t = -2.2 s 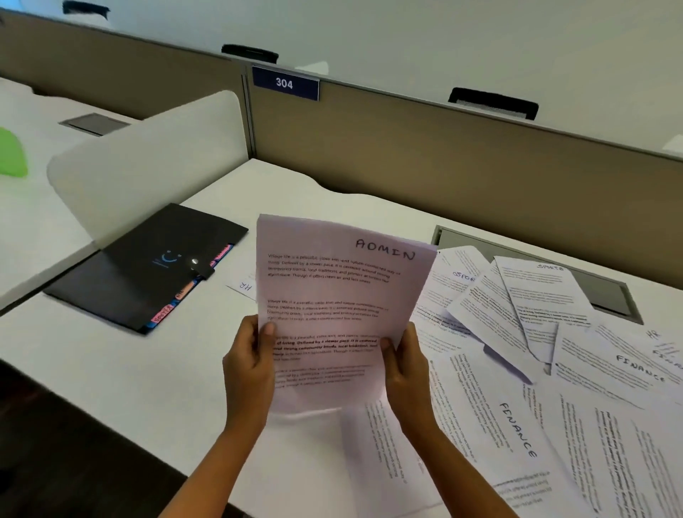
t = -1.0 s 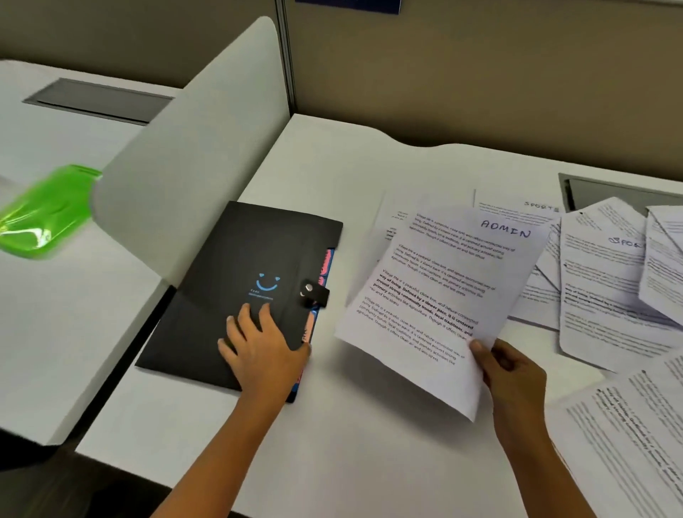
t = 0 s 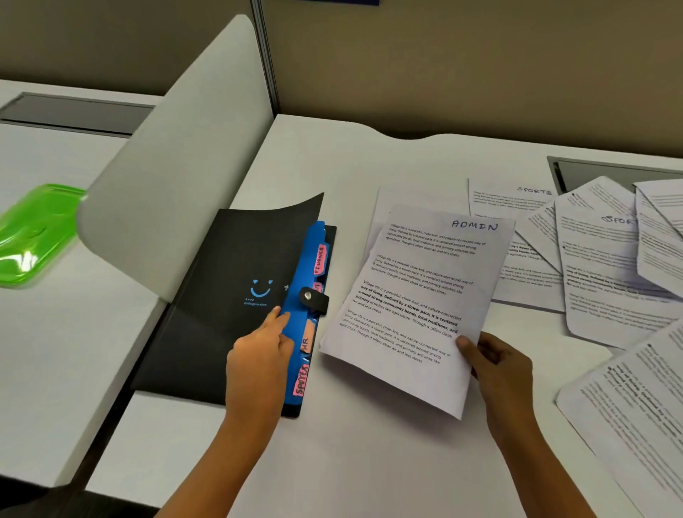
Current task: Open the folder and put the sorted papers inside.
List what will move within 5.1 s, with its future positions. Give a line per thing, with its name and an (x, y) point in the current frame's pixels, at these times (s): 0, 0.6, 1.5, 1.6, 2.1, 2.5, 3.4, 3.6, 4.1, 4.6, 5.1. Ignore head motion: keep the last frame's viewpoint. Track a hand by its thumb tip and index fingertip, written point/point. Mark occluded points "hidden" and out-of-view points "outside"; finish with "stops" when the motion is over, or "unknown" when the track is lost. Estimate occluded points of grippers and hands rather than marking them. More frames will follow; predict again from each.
ADMIN paper stack: (418, 303) (418, 297) (413, 298) (408, 297) (407, 295) (405, 282) (293, 284) (291, 293) (278, 268) (281, 268) hidden
black smiley folder: (240, 304) (234, 304) (232, 301) (233, 303) (232, 298) (228, 297) (220, 291) (218, 291) (227, 290) (227, 293) (231, 302)
left hand: (281, 332)/(277, 310) (277, 348)/(283, 312) (272, 347)/(286, 298) (271, 342)/(281, 301) (245, 316)/(257, 287) (237, 313)/(244, 277) (253, 298)/(256, 265) (249, 300)/(250, 268) (259, 318)/(258, 283) (266, 320)/(265, 290) (306, 326)/(303, 306)
right hand: (459, 339)/(463, 329) (458, 333)/(462, 324) (459, 335)/(461, 326) (453, 336)/(457, 326) (452, 331)/(456, 322) (455, 312)/(460, 299) (329, 299)/(324, 286) (328, 299)/(326, 290) (270, 297)/(271, 305) (277, 294)/(281, 280) (350, 305)/(339, 294)

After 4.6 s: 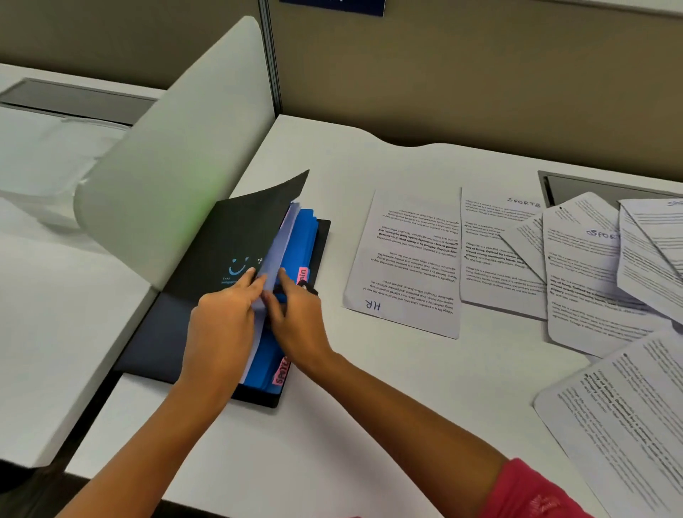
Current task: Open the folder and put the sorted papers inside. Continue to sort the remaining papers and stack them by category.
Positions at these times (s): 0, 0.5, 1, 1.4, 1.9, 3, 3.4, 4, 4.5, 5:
black smiley folder: (219, 286) (222, 295) (233, 282) (233, 282) (233, 282) (233, 282) (233, 282) (233, 282) hidden hidden
HR sheet: (408, 262) (408, 262) (408, 262) (417, 265) (470, 306) outside outside outside outside outside
FINANCE sheet: (619, 422) (619, 422) (619, 422) (619, 422) (619, 422) (619, 422) (633, 427) (540, 501) (471, 415) (471, 415)
left hand: (256, 311)/(256, 282) (295, 320)/(293, 301) (299, 342)/(300, 332) (325, 332)/(328, 322) (385, 326)/(378, 293) outside outside (644, 376)/(621, 370) outside outside
right hand: (268, 286)/(273, 274) (339, 301)/(328, 290) (426, 309)/(479, 313) (436, 317)/(465, 308) (523, 306)/(530, 301) outside outside outside outside outside

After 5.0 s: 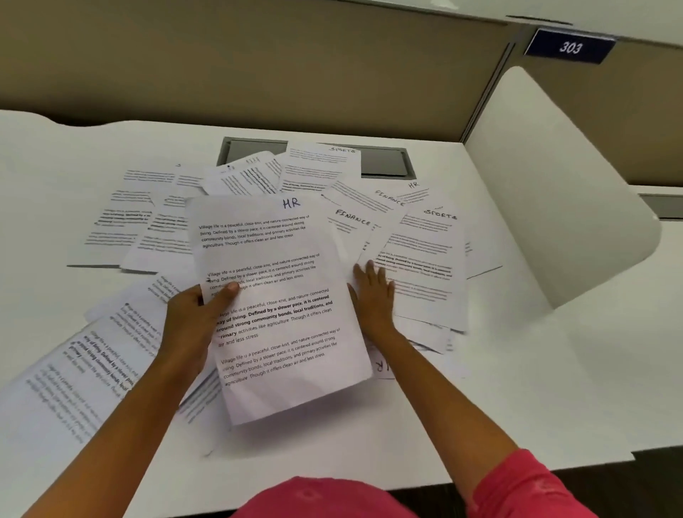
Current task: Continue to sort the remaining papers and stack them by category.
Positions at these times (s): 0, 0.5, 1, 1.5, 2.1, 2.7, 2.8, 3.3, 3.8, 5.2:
HR sheet: (280, 304) (282, 307) (286, 300) (289, 289) (296, 315) (300, 328) (304, 336) (310, 383) (296, 386) (245, 349)
HR sheet: (454, 219) (454, 219) (454, 219) (419, 226) (421, 204) (350, 210) (337, 219) (291, 284) (253, 286) (141, 233)
HR sheet: (411, 365) (411, 365) (411, 365) (411, 365) (411, 365) (411, 365) (411, 365) (411, 365) (378, 357) (131, 194)
SPORTS sheet: (422, 265) (423, 265) (389, 270) (376, 271) stops
left hand: (238, 285)/(238, 281) (246, 286)/(244, 281) (249, 277)/(247, 273) (253, 264)/(254, 263) (257, 284)/(256, 280) (256, 288)/(258, 283) (255, 286)/(257, 284) (245, 289)/(256, 298) (228, 294)/(231, 283) (181, 243)/(188, 237)
right hand: (349, 282)/(360, 265) (446, 308)/(472, 297) (376, 303)/(403, 263) (436, 237)/(452, 223) (457, 210)/(459, 211) (426, 213)/(424, 216) (395, 248)/(395, 251) (355, 318)/(355, 318) (402, 339)/(436, 327) (304, 119)/(291, 131)

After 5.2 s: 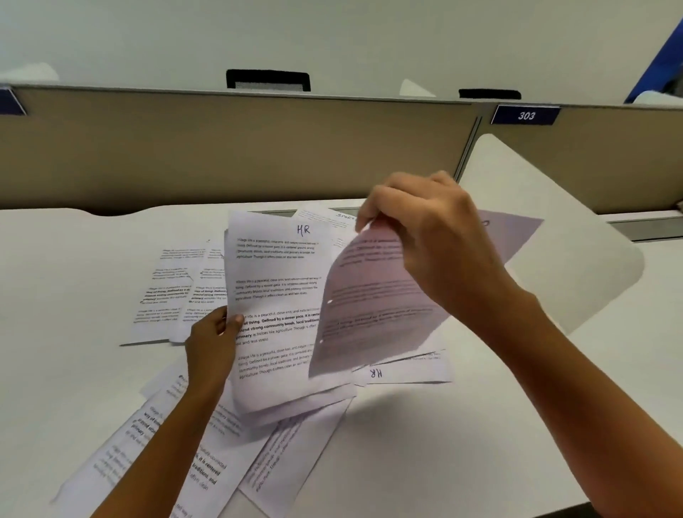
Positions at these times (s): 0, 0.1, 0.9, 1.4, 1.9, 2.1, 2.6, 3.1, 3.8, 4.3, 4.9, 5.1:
HR sheet: (400, 294) (386, 317) (309, 308) (288, 307) (274, 318) (282, 321) (268, 334) (252, 325) hidden hidden hidden hidden
HR sheet: (408, 370) (408, 370) (408, 370) (408, 370) (400, 367) (408, 363) (439, 284) (347, 306) (312, 336) (290, 343) (266, 342) (263, 341)
SPORTS sheet: (413, 317) (413, 317) (413, 317) (413, 317) (413, 317) (413, 317) (413, 317) (413, 317) (413, 317) (413, 317) (404, 315) (409, 297)
left hand: (240, 312)/(242, 306) (249, 312)/(252, 304) (251, 295)/(267, 293) (245, 309)/(242, 303) (221, 324)/(215, 314) (228, 326)/(222, 317) (213, 333)/(205, 326) (240, 318)/(242, 315) (257, 323)/(274, 344) (254, 337)/(244, 331) (230, 339)/(220, 336) (228, 337)/(220, 333)
right hand: (375, 211)/(366, 221) (347, 217)/(339, 225) (303, 205)/(304, 202) (388, 259)/(403, 243) (417, 376)/(458, 377) (423, 370)/(434, 374) (470, 239)/(468, 242) (339, 199)/(327, 203) (306, 220)/(295, 218) (348, 251)/(356, 240) (397, 309)/(419, 302) (420, 306)/(432, 308)

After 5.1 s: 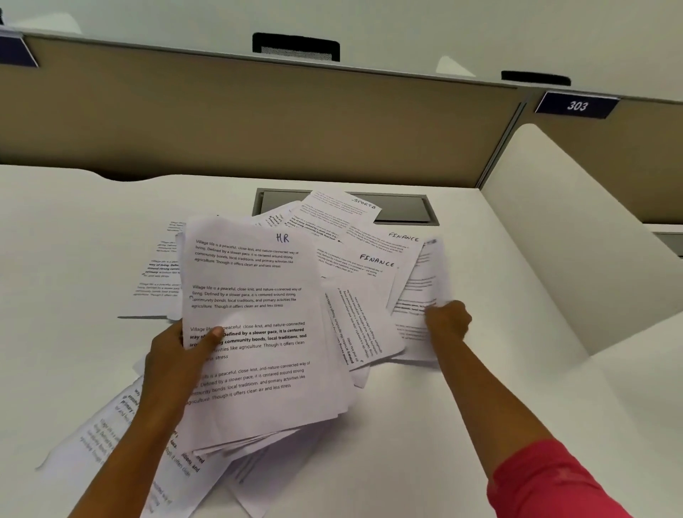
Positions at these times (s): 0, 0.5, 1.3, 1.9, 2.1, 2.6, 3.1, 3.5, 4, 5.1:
HR sheet: (258, 333) (289, 326) (287, 330) (279, 324) (279, 322) (276, 322) (213, 324) (191, 341) (169, 359) hidden
HR sheet: (361, 323) (361, 323) (361, 323) (361, 323) (361, 323) (361, 323) (361, 323) (348, 342) (347, 346) (189, 404)
FINANCE sheet: (361, 270) (361, 270) (361, 270) (384, 281) (391, 297) (402, 325) (428, 330) (331, 375) stops
FINANCE sheet: (386, 244) (386, 244) (386, 244) (411, 242) (423, 241) (474, 311) (508, 330) stops
FINANCE sheet: hidden (410, 292) (447, 314) (441, 268) stops
SPORTS sheet: (419, 302) (462, 332) (541, 361) stops
left hand: (222, 325)/(215, 319) (251, 318)/(243, 311) (251, 325)/(245, 318) (241, 315)/(233, 308) (242, 313)/(237, 308) (240, 315)/(234, 310) (176, 321)/(171, 313) (149, 337)/(144, 330) (120, 362)/(116, 354) (106, 384)/(136, 395)
right hand: (431, 309)/(444, 312) (495, 359)/(512, 334) (472, 322)/(479, 314) (407, 293)/(406, 299) (422, 286)/(432, 291) (475, 328)/(500, 303) (433, 340)/(451, 317) (390, 326)/(392, 303) (348, 313)/(344, 287) (259, 344)/(261, 331)

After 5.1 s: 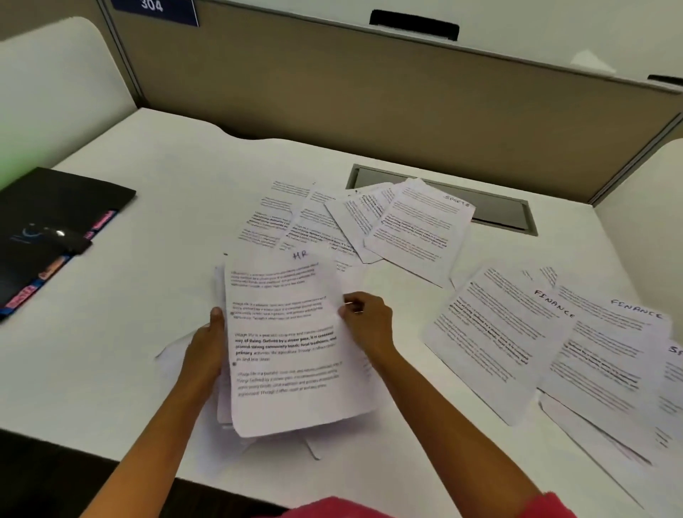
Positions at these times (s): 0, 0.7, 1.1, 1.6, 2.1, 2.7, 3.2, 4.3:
HR sheet: (299, 340) (251, 331) (272, 319) (313, 327) (293, 312) hidden hidden hidden
HR sheet: (326, 441) (349, 405) (442, 351) (499, 328) (379, 293) (368, 274) (372, 282) (388, 300)
left hand: (218, 307)/(232, 324) (207, 329)/(203, 321) (228, 319)/(227, 309) (268, 317)/(267, 309) (300, 308)/(301, 305) (293, 254)/(328, 265) (298, 246)/(316, 248) (294, 242)/(279, 225)
right hand: (342, 308)/(344, 297) (381, 341)/(389, 339) (498, 359)/(504, 365) (554, 347)/(556, 348) (449, 316)/(445, 321) (414, 295)/(417, 279) (419, 289)/(432, 283) (425, 299)/(425, 305)

